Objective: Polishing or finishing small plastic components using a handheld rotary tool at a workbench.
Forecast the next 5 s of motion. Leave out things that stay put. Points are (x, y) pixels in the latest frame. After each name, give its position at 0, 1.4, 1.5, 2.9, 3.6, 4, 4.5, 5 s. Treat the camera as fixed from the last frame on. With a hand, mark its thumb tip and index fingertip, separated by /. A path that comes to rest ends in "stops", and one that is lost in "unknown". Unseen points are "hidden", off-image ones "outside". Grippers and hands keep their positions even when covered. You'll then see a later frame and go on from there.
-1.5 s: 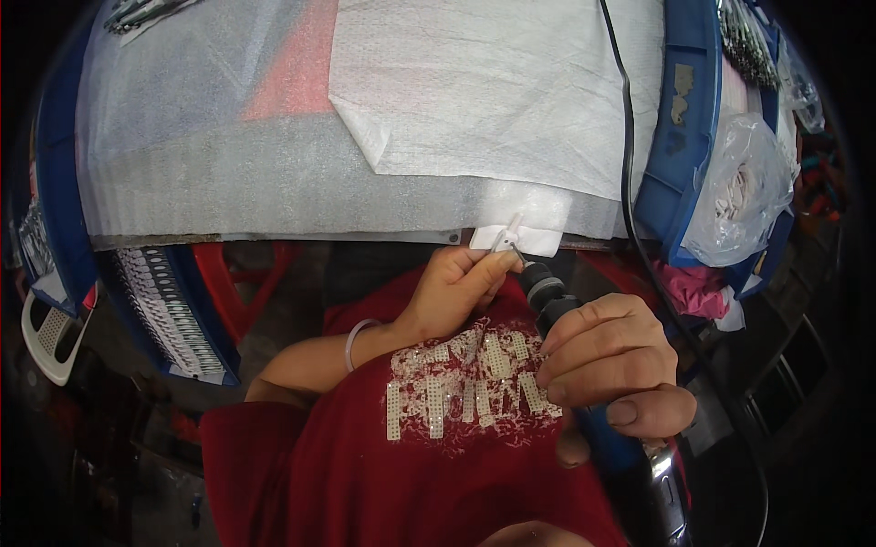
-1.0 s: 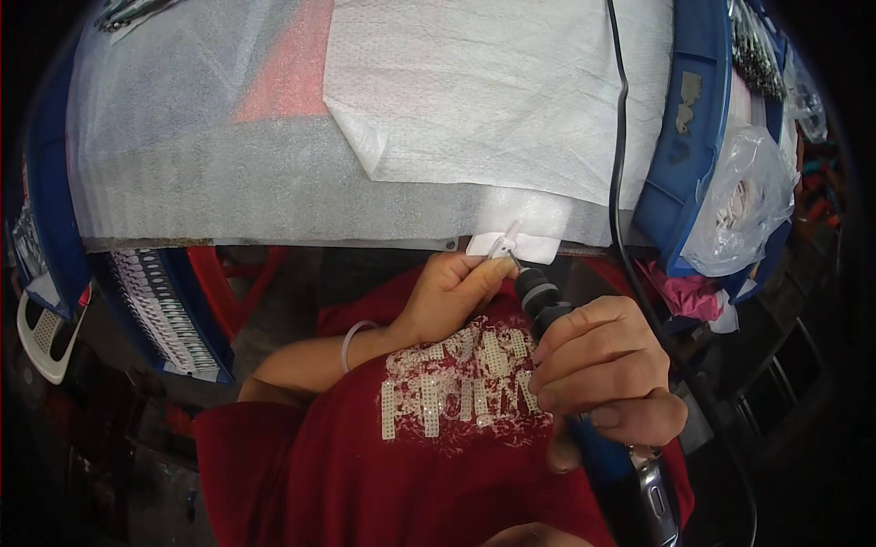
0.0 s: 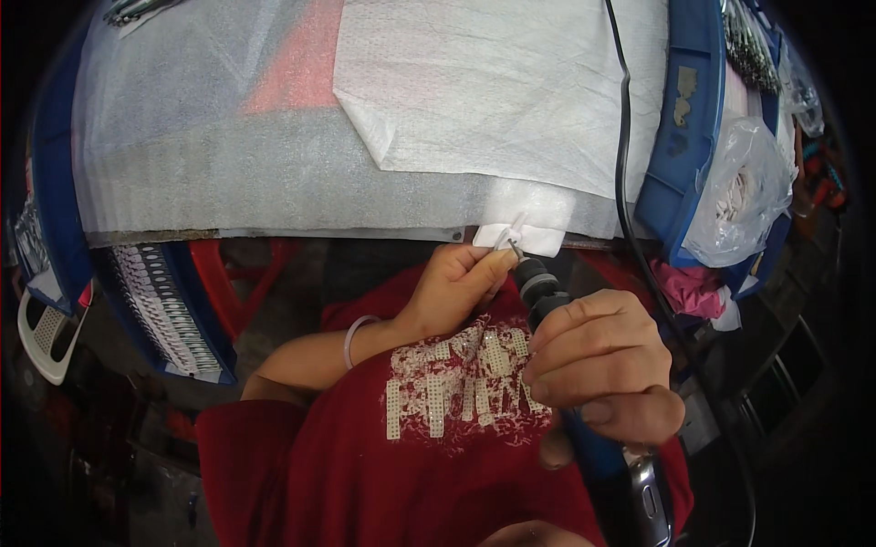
blue and black corded rotary tool: (591, 408) (634, 410) (640, 410) (655, 374) (636, 393) (638, 359) (648, 366) (636, 358)
left hand: (508, 252)/(504, 286) (509, 250)/(517, 271) (512, 249)/(520, 270) outside outside outside outside outside
right hand: (531, 460)/(602, 409) (577, 446)/(664, 384) (589, 445)/(684, 382) (560, 351)/(636, 311) (544, 365)/(632, 332) (583, 358)/(653, 316) (585, 354)/(644, 319) (568, 349)/(630, 314)

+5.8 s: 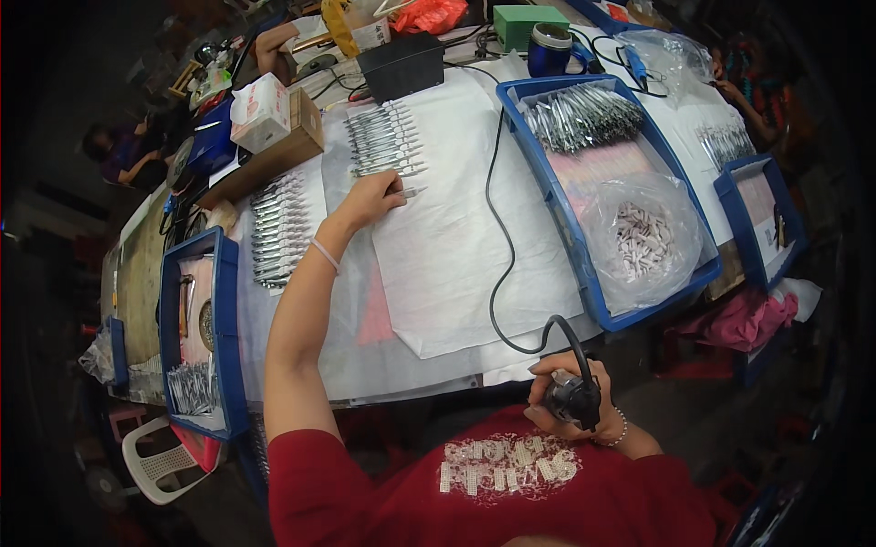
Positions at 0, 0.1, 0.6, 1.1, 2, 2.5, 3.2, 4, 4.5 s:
blue and black corded rotary tool: (571, 398) (570, 398) (596, 408) (602, 398) (532, 363) (552, 406) (524, 420) stops
slim metal component with white plastic tip: (401, 194) (401, 195) (437, 362) (509, 400) (511, 382) stops
left hand: (404, 204)/(397, 193) (400, 205)/(395, 193) (437, 372)/(442, 360) (502, 390)/(528, 404) (501, 384)/(513, 409) (515, 390)/(530, 394) (517, 389)/(529, 398) (520, 393)/(527, 412) (517, 391)/(533, 398)
right hand: (525, 417)/(535, 374) (525, 419)/(535, 374) (536, 421)/(549, 376) (548, 414)/(559, 373) (516, 387)/(513, 353) (550, 454)/(555, 381) (505, 455)/(518, 418) (499, 453)/(505, 421) (506, 451)/(522, 409)

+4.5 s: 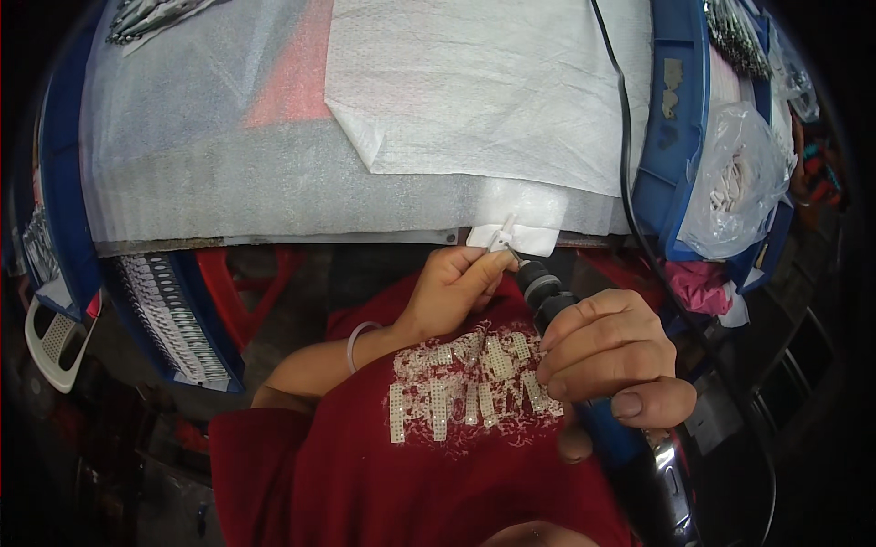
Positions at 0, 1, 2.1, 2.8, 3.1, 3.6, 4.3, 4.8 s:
blue and black corded rotary tool: (605, 408) (601, 397) (592, 407) (603, 402) (596, 407) (671, 391) (675, 371) (657, 361)
slim metal component with white plastic tip: (500, 242) (500, 244) (500, 240) (500, 243) (500, 242) (494, 249) hidden outside
left hand: (502, 255)/(517, 271) (504, 257)/(509, 283) (501, 253)/(502, 282) (502, 255)/(514, 272) (504, 252)/(504, 283) (499, 252)/(519, 265) unknown
right hand: (550, 444)/(618, 403) (545, 449)/(612, 388) (533, 446)/(589, 401) (576, 437)/(606, 398) (538, 454)/(604, 394) (629, 425)/(704, 342) (607, 370)/(671, 320) (569, 336)/(637, 290)

